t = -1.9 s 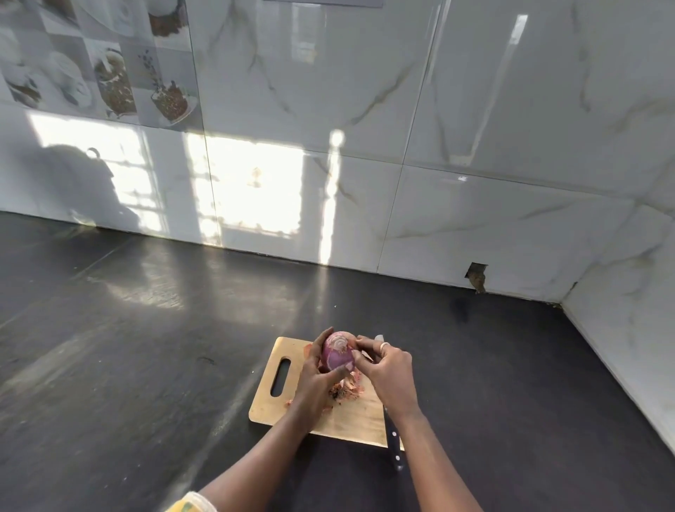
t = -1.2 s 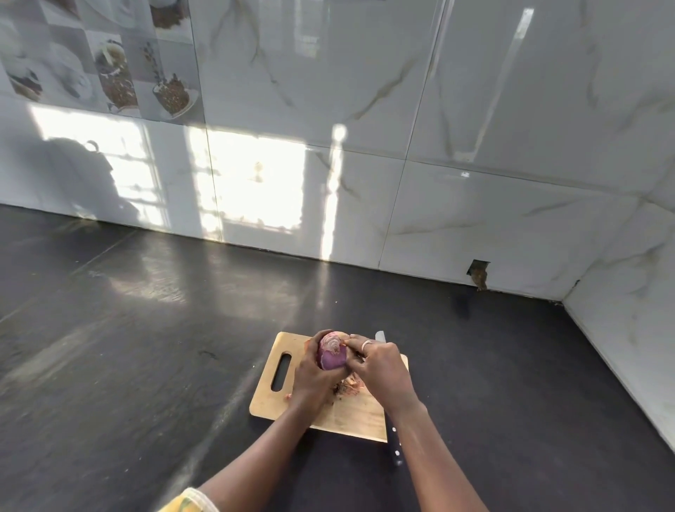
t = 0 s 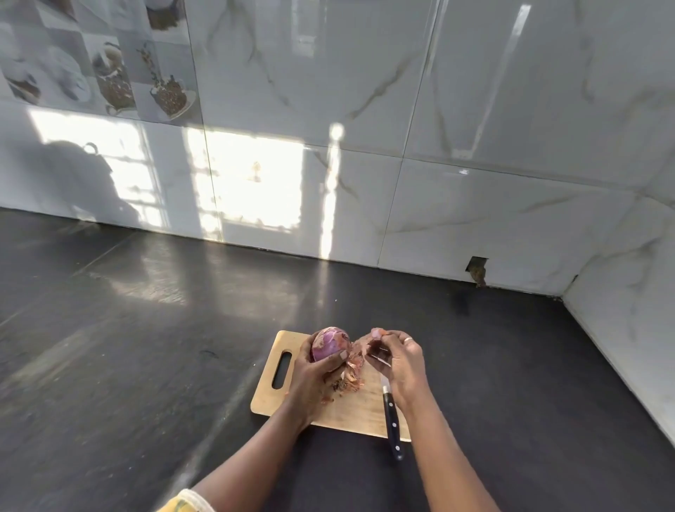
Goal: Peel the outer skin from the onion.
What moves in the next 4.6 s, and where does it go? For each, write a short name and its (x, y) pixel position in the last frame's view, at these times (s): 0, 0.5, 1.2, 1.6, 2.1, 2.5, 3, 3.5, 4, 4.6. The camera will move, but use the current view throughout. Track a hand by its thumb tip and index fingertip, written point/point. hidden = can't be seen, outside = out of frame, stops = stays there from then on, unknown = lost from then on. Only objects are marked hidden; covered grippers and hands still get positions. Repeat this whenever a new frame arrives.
left hand: (352, 360)/(336, 338) (352, 359)/(329, 329) (358, 357)/(336, 324) (357, 358)/(340, 326) (357, 352)/(334, 325) (333, 335)/(337, 335) (329, 337)/(344, 343) (331, 329)/(339, 330) (319, 331)/(348, 336) (324, 325)/(351, 331)
right hand: (379, 335)/(378, 334) (365, 361)/(361, 360) (349, 342)/(348, 332) (348, 336)/(345, 337) (359, 329)/(360, 332) (377, 333)/(377, 335) (360, 346)/(360, 339) (349, 342)/(348, 335) (353, 337)/(350, 334) (348, 334)/(346, 332)

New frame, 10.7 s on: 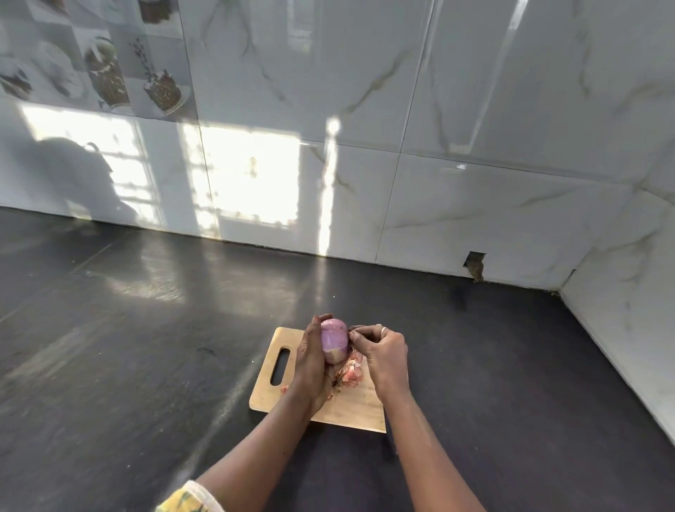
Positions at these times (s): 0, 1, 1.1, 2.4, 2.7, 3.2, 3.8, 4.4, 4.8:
red onion: (334, 341) (350, 348) (350, 350) (338, 343) (339, 345) (340, 348) (339, 346) (344, 345) (338, 338)
left hand: (320, 317)/(338, 319) (368, 370)/(347, 324) (370, 373)/(349, 326) (356, 364)/(338, 323) (359, 368)/(335, 327) (355, 368)/(334, 328) (357, 363)/(331, 326) (363, 363)/(337, 326) (364, 353)/(335, 320)
right hand: (351, 336)/(350, 332) (356, 342)/(353, 334) (351, 353)/(353, 335) (360, 341)/(361, 341) (352, 344)/(351, 339) (354, 343)/(353, 343) (349, 346)/(352, 335) (372, 330)/(370, 332) (379, 339)/(378, 335)

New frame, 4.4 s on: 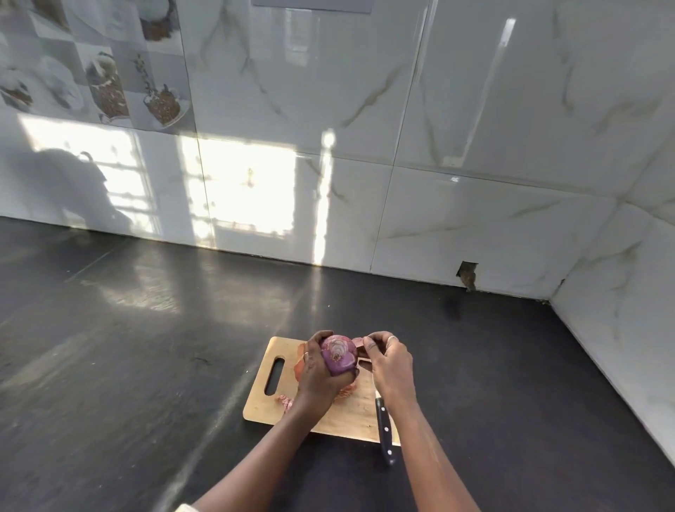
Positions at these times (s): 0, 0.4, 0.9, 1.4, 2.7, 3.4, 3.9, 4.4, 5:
red onion: (339, 354) (332, 347) (328, 350) (332, 350) (329, 350) (328, 350) (326, 352) stops
left hand: (357, 372)/(331, 334) (358, 361)/(329, 329) (351, 373)/(324, 336) (356, 371)/(329, 334) (345, 383)/(329, 333) (342, 378)/(327, 333) (340, 381)/(323, 335) stops
right hand: (366, 339)/(363, 341) (372, 347)/(372, 343) (355, 356)/(349, 351) (343, 350)/(344, 349) (341, 346)/(341, 337) (339, 349)/(336, 341) (342, 346)/(339, 343) (335, 349)/(332, 346) (335, 354)/(332, 346)

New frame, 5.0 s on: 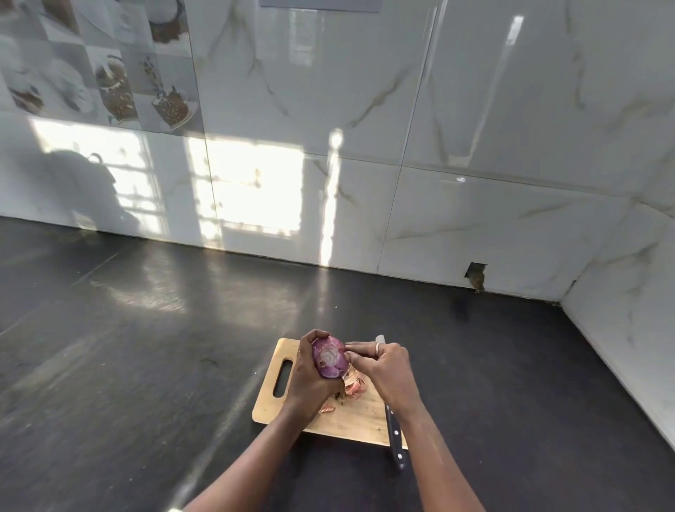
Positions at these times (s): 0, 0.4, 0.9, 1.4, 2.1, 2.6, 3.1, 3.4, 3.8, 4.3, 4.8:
left hand: (347, 385)/(328, 339) (347, 388)/(329, 340) (341, 383)/(325, 337) (345, 382)/(328, 334) (347, 379)/(329, 332) (353, 372)/(332, 328) (356, 372)/(320, 332) (356, 378)/(329, 335) (351, 383)/(331, 335) (356, 387)/(338, 332) (363, 387)/(333, 335)
right hand: (344, 357)/(341, 349) (344, 352)/(340, 351) (336, 354)/(332, 348) (351, 348)/(344, 343) (350, 345)/(342, 344) (344, 344)/(344, 335) (360, 343)/(357, 341) (363, 367)/(355, 357) (333, 369)/(341, 346) (340, 386)/(352, 349) (348, 359)/(356, 344)

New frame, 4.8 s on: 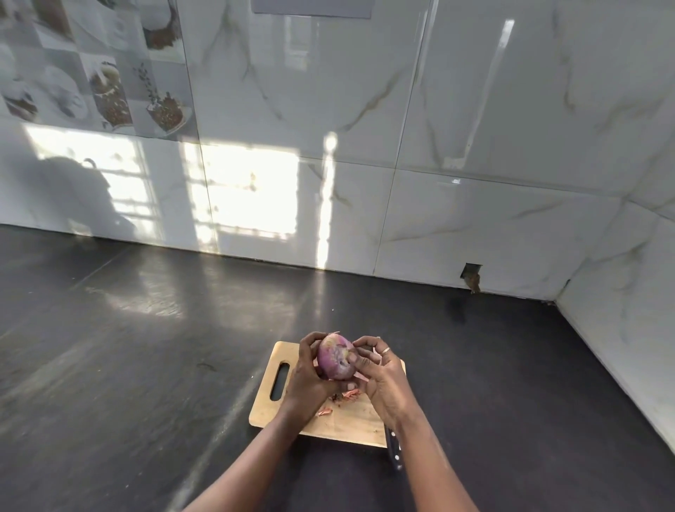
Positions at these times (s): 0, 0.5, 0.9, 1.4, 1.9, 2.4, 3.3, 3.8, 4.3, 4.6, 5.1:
red onion: (336, 356) (346, 358) (356, 366) (378, 376) (373, 376) (373, 377) (371, 369) stops
left hand: (359, 389)/(329, 337) (347, 393)/(341, 346) (362, 385)/(354, 349) (364, 395)/(360, 353) (376, 379)/(371, 352) (376, 383)/(375, 357) (355, 361)/(359, 343) (363, 361)/(357, 342) (359, 356)/(358, 340) (358, 357)/(359, 354) (354, 369)/(352, 364)
right hand: (344, 361)/(352, 346) (340, 383)/(355, 351) (350, 396)/(369, 348) (365, 400)/(382, 356) (367, 406)/(372, 361) (369, 404)/(374, 363) (360, 395)/(373, 353) (359, 387)/(374, 345) (355, 384)/(373, 344) (356, 386)/(369, 350) (356, 387)/(367, 348)

